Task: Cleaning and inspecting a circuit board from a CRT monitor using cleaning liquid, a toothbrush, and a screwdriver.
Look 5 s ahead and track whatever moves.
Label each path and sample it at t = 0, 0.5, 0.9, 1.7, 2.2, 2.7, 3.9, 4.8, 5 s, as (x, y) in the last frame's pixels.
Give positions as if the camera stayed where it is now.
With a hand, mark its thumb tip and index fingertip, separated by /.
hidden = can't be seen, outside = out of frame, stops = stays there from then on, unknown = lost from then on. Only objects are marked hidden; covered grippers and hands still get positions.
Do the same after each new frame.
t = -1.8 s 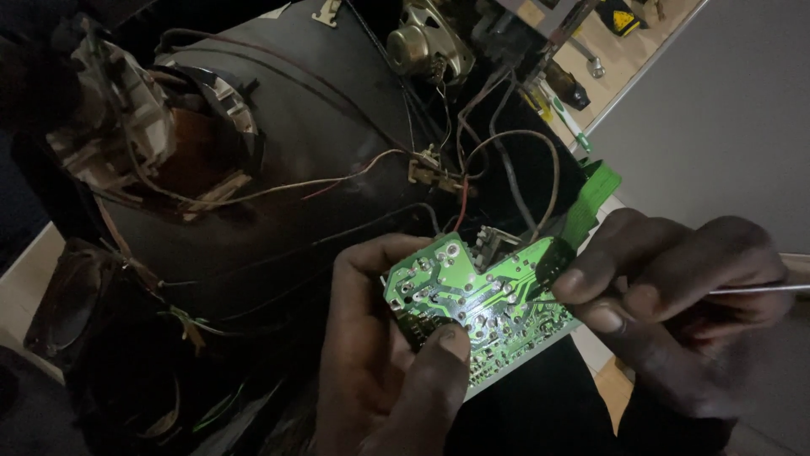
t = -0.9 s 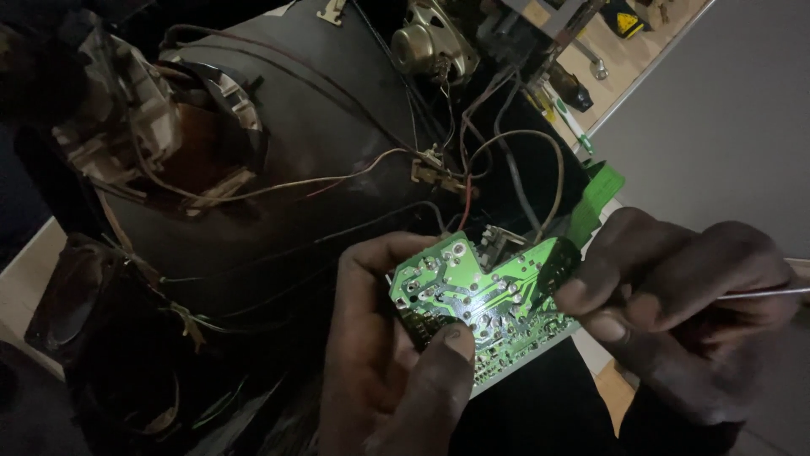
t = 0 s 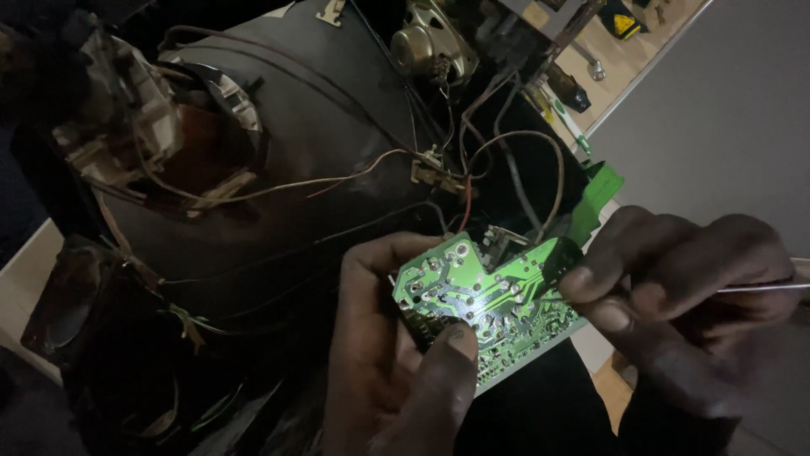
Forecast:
green circuit board: (494, 310) (497, 311) (499, 302) (508, 319) (508, 315) (488, 306) (477, 316) stops
thin metal screwdriver: (715, 290) (710, 303) (761, 258) (778, 294) (753, 270) (718, 278) (703, 260) (707, 273) (708, 271)
right hand: (600, 321)/(654, 307) (671, 354)/(693, 313) (709, 283)/(757, 268) (625, 329)/(694, 320) (651, 304)/(681, 283) (575, 311)/(624, 314) (583, 308)/(643, 306) (581, 313)/(641, 321) (582, 313)/(639, 319)

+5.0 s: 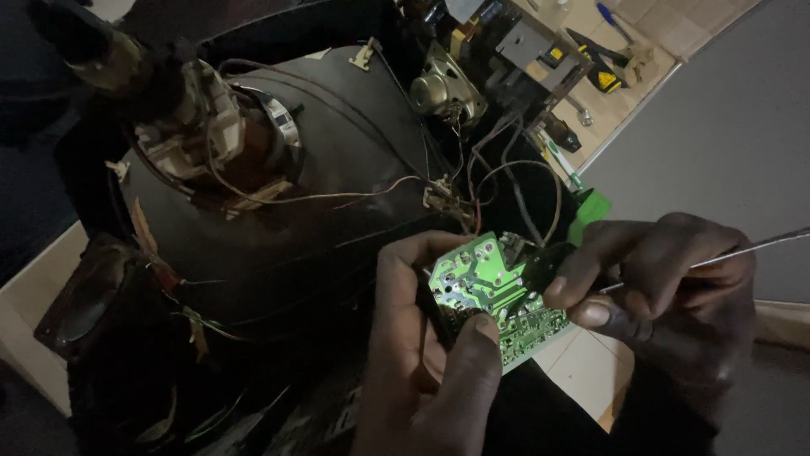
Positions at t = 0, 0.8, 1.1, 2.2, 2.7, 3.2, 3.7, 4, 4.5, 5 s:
right hand: (584, 305)/(633, 306) (587, 298)/(648, 301) (590, 294)/(652, 297) (585, 299)/(651, 301) (584, 300)/(647, 305) (587, 310)/(646, 312) (587, 304)/(646, 305) stops

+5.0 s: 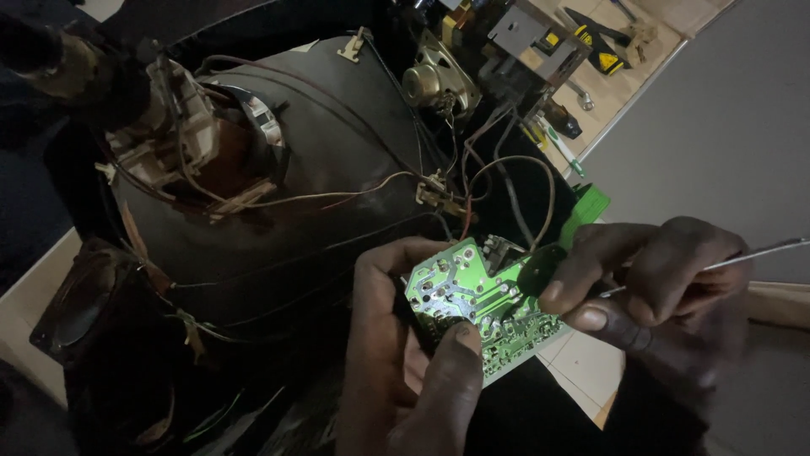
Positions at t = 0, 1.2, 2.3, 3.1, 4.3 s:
thin metal screwdriver: (687, 271) (707, 255) (688, 254) (686, 262) (680, 270)
right hand: (579, 315)/(637, 314) (592, 278)/(661, 277) (589, 274)/(661, 267) (588, 279)/(657, 272) (589, 289)/(657, 277)

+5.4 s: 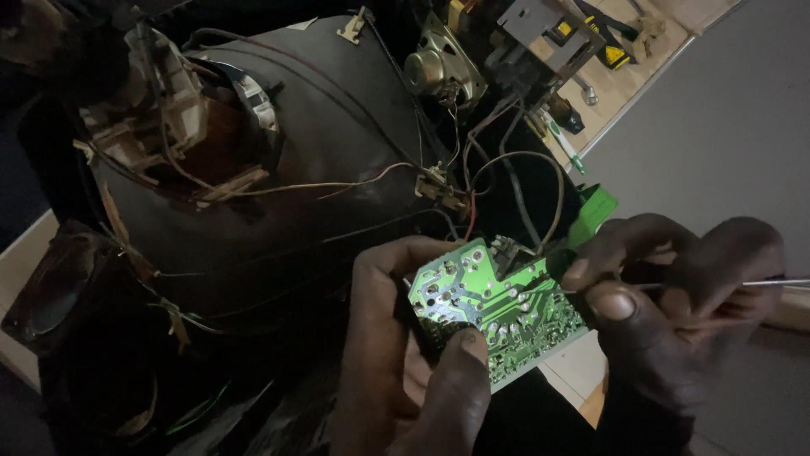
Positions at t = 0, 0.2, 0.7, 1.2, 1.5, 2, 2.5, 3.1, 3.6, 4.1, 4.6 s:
right hand: (598, 290)/(675, 291) (601, 288)/(674, 288) (607, 292)/(676, 287) (607, 292)/(680, 286) (607, 292)/(683, 291) (604, 293)/(679, 290) (605, 302)/(677, 295) (605, 305)/(678, 297) (608, 291)/(677, 289) (604, 299)/(677, 297) (608, 305)/(676, 309)

